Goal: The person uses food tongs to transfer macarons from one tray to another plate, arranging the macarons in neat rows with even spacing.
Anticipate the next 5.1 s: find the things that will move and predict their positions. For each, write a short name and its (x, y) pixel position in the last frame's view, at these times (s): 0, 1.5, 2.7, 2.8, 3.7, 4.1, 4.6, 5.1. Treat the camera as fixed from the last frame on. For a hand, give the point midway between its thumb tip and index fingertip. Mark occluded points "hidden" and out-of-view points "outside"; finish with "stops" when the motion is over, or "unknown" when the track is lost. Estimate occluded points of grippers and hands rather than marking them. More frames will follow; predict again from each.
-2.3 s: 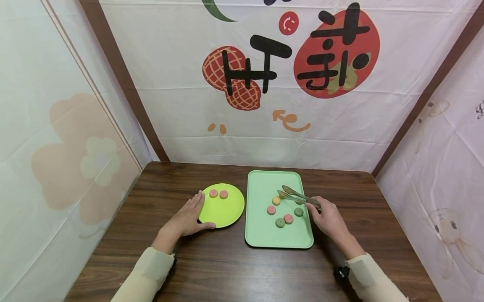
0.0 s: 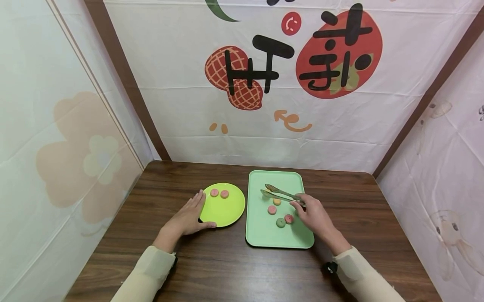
metal food tongs: (284, 195) (255, 196) stops
yellow macaron: (268, 190) (239, 193) (234, 196) stops
right hand: (282, 200) (255, 199) (247, 198) stops

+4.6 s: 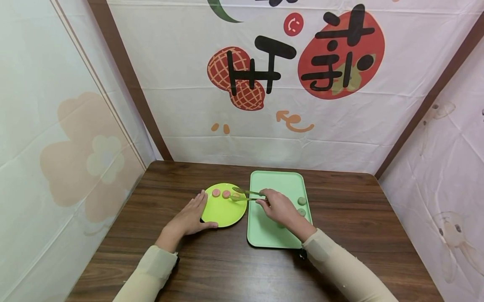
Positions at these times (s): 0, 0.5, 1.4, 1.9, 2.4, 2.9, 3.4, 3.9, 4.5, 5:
metal food tongs: (251, 196) (253, 196) (275, 197) (290, 198) (299, 203) (300, 206) (300, 206) (299, 206) (296, 203) (289, 202)
yellow macaron: hidden hidden (279, 202) (279, 202) (279, 202) (279, 202) (279, 201) (279, 200) (275, 197) (268, 196)
right hand: (248, 199) (251, 199) (273, 201) (289, 203) (299, 207) (300, 210) (299, 210) (298, 209) (295, 208) (287, 206)

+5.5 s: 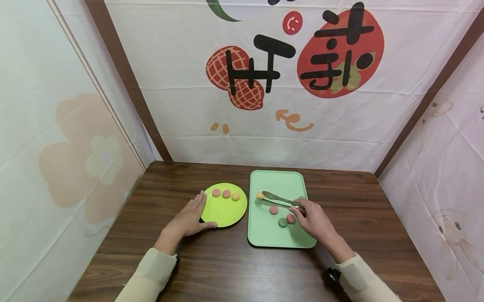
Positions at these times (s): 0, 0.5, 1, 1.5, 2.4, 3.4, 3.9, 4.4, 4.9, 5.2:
metal food tongs: (282, 202) (274, 202) (266, 203) (253, 204) (239, 203) (232, 203) (233, 203) (231, 202) (241, 201) (251, 201)
yellow macaron: (261, 195) (252, 197) (243, 199) (232, 200) (218, 202) (212, 202) stops
right hand: (281, 207) (272, 207) (263, 209) (252, 207) (237, 206) (229, 206) (229, 206) (230, 206) (241, 204) (249, 204)

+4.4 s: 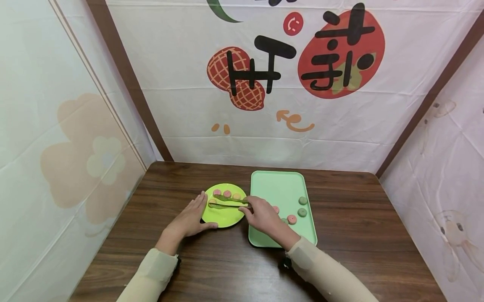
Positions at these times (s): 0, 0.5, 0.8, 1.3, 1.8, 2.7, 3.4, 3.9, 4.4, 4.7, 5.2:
metal food tongs: (232, 202) (242, 201) (252, 201) (266, 199) (279, 202) (291, 211) (295, 215) stops
right hand: (231, 206) (242, 204) (250, 205) (265, 202) (277, 207) (289, 215) (293, 219) stops

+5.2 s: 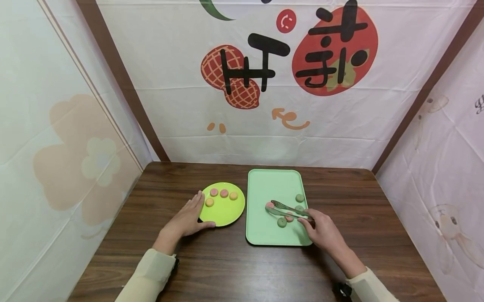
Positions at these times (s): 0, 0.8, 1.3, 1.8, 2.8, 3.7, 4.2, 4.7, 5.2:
metal food tongs: (290, 211) (284, 210) (279, 208) (271, 206) (256, 206) (245, 205) stops
pink macaron: (270, 205) (263, 203) (258, 202) (249, 201) (235, 202) (226, 203) (223, 202) stops
right hand: (289, 217) (283, 214) (277, 213) (269, 211) (255, 210) (243, 208) (240, 207) stops

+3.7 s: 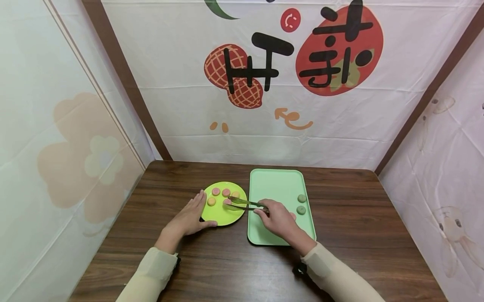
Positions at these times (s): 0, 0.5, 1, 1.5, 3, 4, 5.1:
metal food tongs: (247, 205) (245, 204) (244, 204) (244, 204) (245, 202) (255, 201) (273, 202)
right hand: (245, 208) (242, 207) (240, 207) (240, 206) (243, 205) (253, 207) (272, 207)

